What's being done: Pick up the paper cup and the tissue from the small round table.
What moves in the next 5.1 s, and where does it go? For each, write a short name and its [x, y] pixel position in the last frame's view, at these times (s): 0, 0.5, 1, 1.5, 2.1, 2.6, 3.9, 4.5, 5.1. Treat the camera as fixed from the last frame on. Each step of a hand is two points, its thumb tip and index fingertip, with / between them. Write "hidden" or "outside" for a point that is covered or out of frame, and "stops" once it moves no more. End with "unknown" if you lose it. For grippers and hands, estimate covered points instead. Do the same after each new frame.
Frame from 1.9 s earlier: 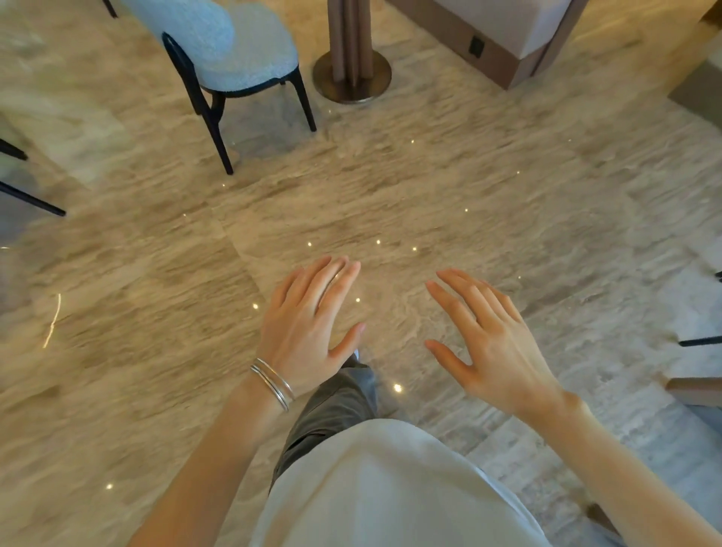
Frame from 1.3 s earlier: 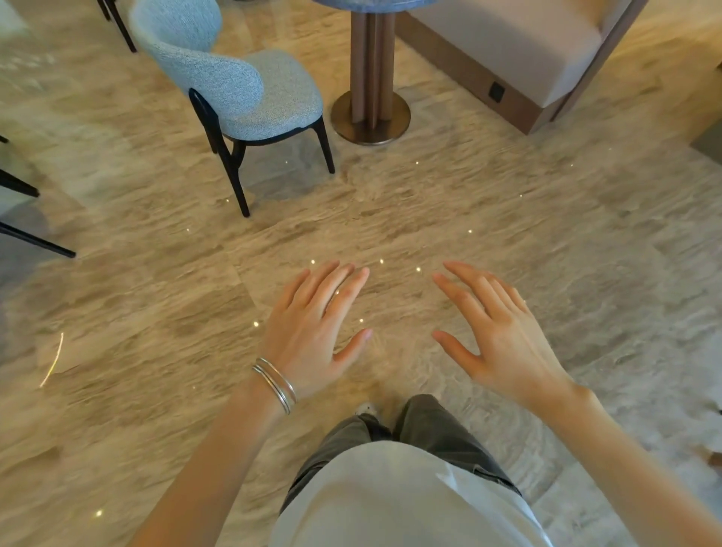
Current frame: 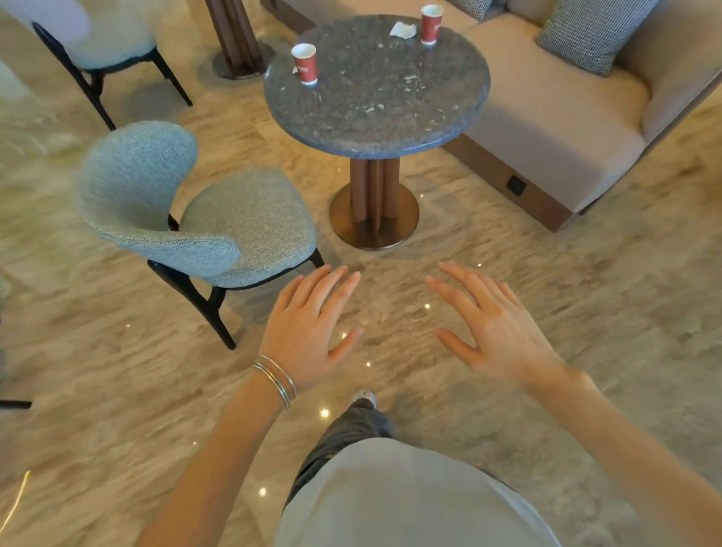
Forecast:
red paper cup: [306, 64] [306, 64] [306, 64] [306, 64] [306, 64] [311, 62] [321, 84] [431, 66] [447, 59]
crumpled white tissue: [294, 70] [294, 70] [294, 70] [294, 70] [294, 70] [294, 70] [376, 81] [483, 62] [499, 41]
left hand: [362, 323]/[353, 276] [354, 191]/[348, 162] [367, 90]/[354, 69] [336, 56]/[326, 44] [309, 31]/[298, 27] [318, 57]/[305, 46] [326, 85]/[326, 75] [443, 60]/[437, 57] [460, 49]/[452, 48]
right hand: [435, 329]/[432, 278] [405, 196]/[404, 165] [409, 78]/[402, 58] [377, 48]/[372, 35] [341, 24]/[335, 8] [335, 40]/[327, 24] [384, 83]/[375, 75] [493, 56]/[483, 56] [508, 34]/[499, 34]

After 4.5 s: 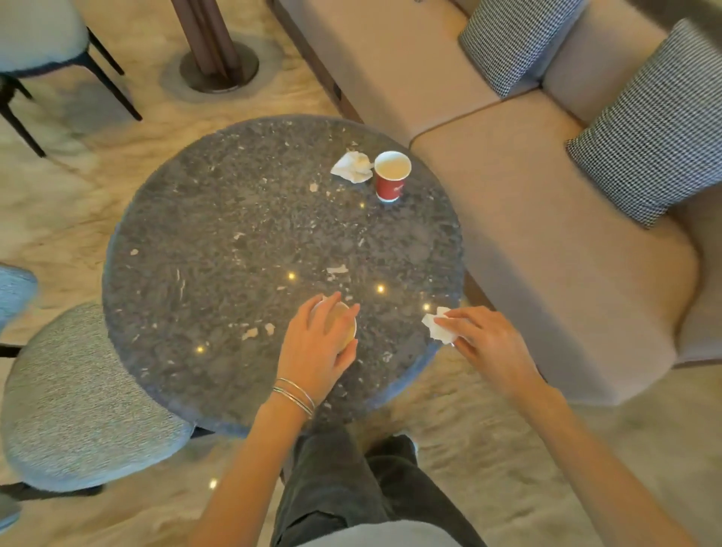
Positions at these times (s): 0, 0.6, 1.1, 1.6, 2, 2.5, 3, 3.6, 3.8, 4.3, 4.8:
red paper cup: [341, 321] [378, 300] [378, 229] [407, 172] [407, 149] [392, 186] [378, 195] [379, 197] [378, 182] [358, 111] [347, 25]
crumpled white tissue: [440, 325] [481, 278] [451, 195] [449, 155] [431, 132] [392, 133] [355, 173] [381, 176] [386, 154] [375, 80] [362, 10]
crumpled white tissue: [352, 167] [352, 167] [352, 167] [352, 167] [352, 167] [352, 167] [352, 167] [380, 173] [385, 148] hidden hidden
left hand: [353, 339]/[351, 311] [396, 308]/[390, 283] [394, 227]/[382, 206] [425, 166]/[405, 144] [423, 137]/[399, 124] [413, 185]/[389, 167] [391, 181]/[366, 177] [395, 190]/[369, 173] [398, 175]/[370, 158] [376, 103]/[345, 89] [363, 12]/[336, 3]
right hand: [454, 334]/[440, 319] [495, 282]/[482, 270] [463, 200]/[450, 186] [466, 155]/[450, 143] [448, 126]/[434, 119] [408, 128]/[393, 120] [370, 172]/[352, 169] [393, 174]/[383, 175] [399, 151]/[384, 149] [387, 76]/[373, 71] [372, 2]/outside

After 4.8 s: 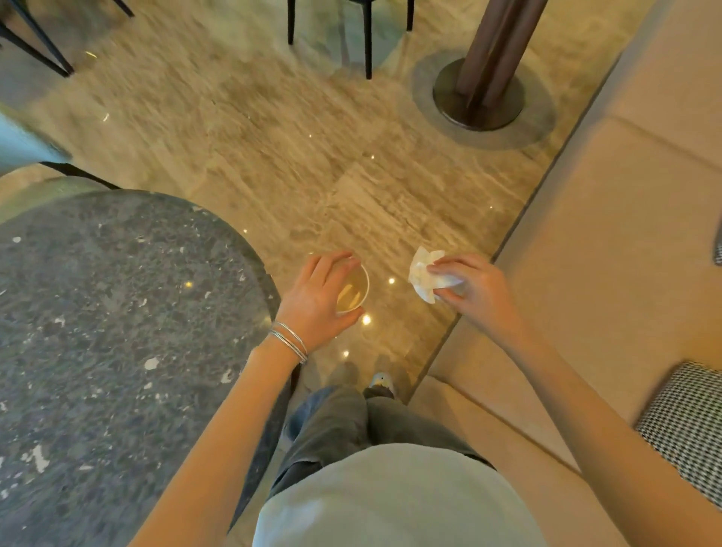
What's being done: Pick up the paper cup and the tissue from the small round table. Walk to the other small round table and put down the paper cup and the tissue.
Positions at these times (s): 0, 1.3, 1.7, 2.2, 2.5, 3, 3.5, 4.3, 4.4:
red paper cup: [349, 288] [442, 79] [513, 10] outside outside outside outside outside outside
crumpled white tissue: [432, 276] [506, 95] [574, 21] outside outside outside outside outside outside
left hand: [362, 306]/[353, 259] [447, 97]/[452, 59] [517, 29]/outside outside outside outside outside outside outside
right hand: [436, 292]/[431, 268] [504, 108]/[506, 87] [574, 35]/[578, 14] outside outside outside outside outside outside

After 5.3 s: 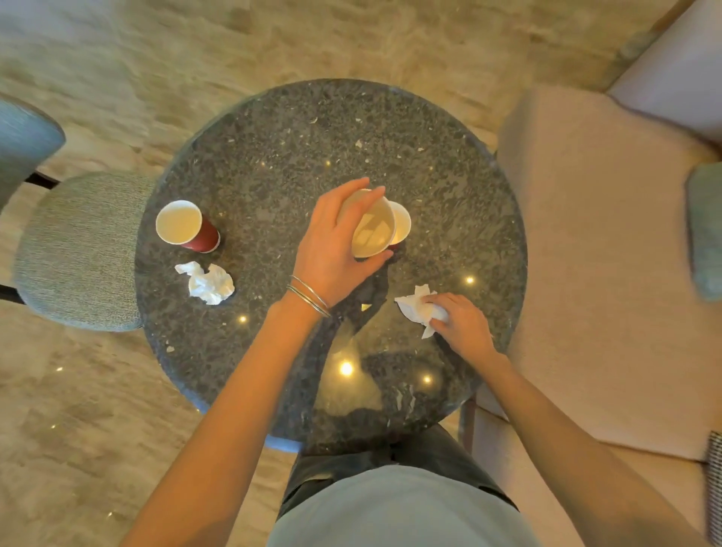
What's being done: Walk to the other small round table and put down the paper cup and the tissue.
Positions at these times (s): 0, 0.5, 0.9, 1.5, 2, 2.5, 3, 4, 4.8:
red paper cup: [369, 223] [391, 236] [394, 236] [308, 342] [273, 369] [99, 418] [63, 367] [68, 215] [175, 229]
crumpled white tissue: [420, 309] [419, 304] [412, 308] [376, 332] [328, 357] [238, 378] [199, 313] [206, 278] [215, 246]
left hand: [388, 252]/[378, 190] [396, 266]/[395, 217] [393, 261]/[398, 216] [321, 364]/[309, 318] [284, 384]/[270, 339] [124, 437]/[98, 389] [87, 388]/[54, 335] [87, 248]/[68, 179] [173, 253]/[186, 198]
right hand: [435, 319]/[425, 302] [430, 315]/[424, 298] [425, 318]/[417, 304] [395, 341]/[383, 325] [342, 368]/[330, 353] [247, 391]/[244, 369] [202, 321]/[200, 297] [212, 293]/[216, 277] [213, 263]/[226, 241]

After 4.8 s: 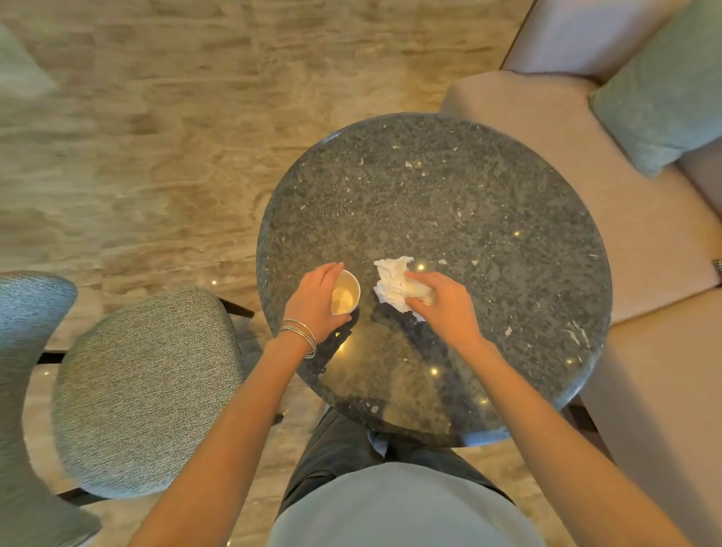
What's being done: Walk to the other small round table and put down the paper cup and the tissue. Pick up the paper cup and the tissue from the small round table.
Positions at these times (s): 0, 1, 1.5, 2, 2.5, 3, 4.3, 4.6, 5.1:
red paper cup: [343, 293] [353, 300] [382, 379] outside outside outside outside hidden hidden
crumpled white tissue: [398, 285] [420, 293] [438, 347] [370, 444] outside outside outside outside hidden
left hand: [352, 315]/[339, 261] [363, 327]/[346, 269] [404, 401]/[357, 348] outside/[282, 546] outside outside outside unknown
right hand: [407, 300]/[405, 276] [429, 310]/[427, 287] [454, 361]/[445, 340] [391, 446]/[371, 430] outside outside outside outside unknown

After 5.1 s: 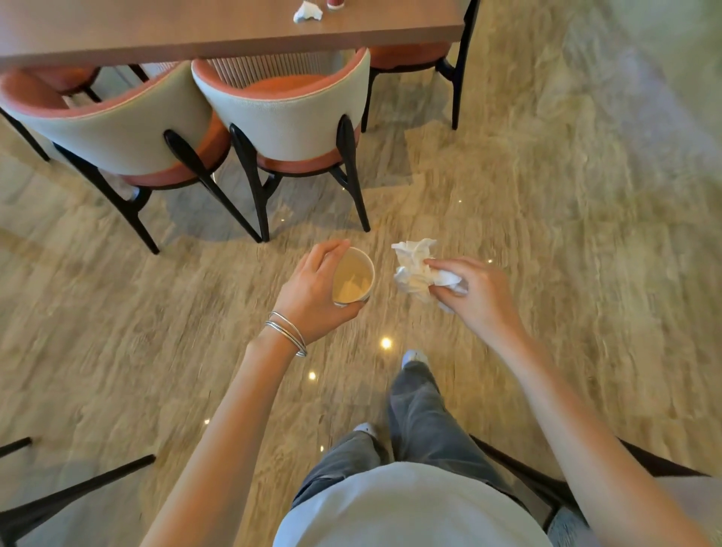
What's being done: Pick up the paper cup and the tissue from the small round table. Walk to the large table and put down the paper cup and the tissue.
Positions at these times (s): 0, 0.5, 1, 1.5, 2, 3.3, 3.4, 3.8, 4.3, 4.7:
red paper cup: [352, 276] [396, 145] [404, 77] [377, 0] outside outside outside [291, 3] [293, 1] outside
crumpled white tissue: [421, 270] [459, 137] [457, 74] outside outside outside outside [303, 13] [317, 20] [363, 9]
crumpled white tissue: [307, 12] [307, 12] [307, 12] [307, 12] [307, 12] [307, 12] [307, 12] [292, 21] hidden hidden
left hand: [368, 300]/[346, 238] [411, 165]/[389, 113] [417, 94]/[397, 47] [388, 17]/outside outside [315, 4]/outside [311, 6]/outside [303, 11]/outside [305, 9]/outside outside
right hand: [430, 289]/[429, 263] [469, 151]/[464, 128] [465, 87]/[460, 67] [433, 7]/outside outside outside outside [311, 10]/[307, 12] [323, 21]/[314, 21] [365, 9]/[362, 13]

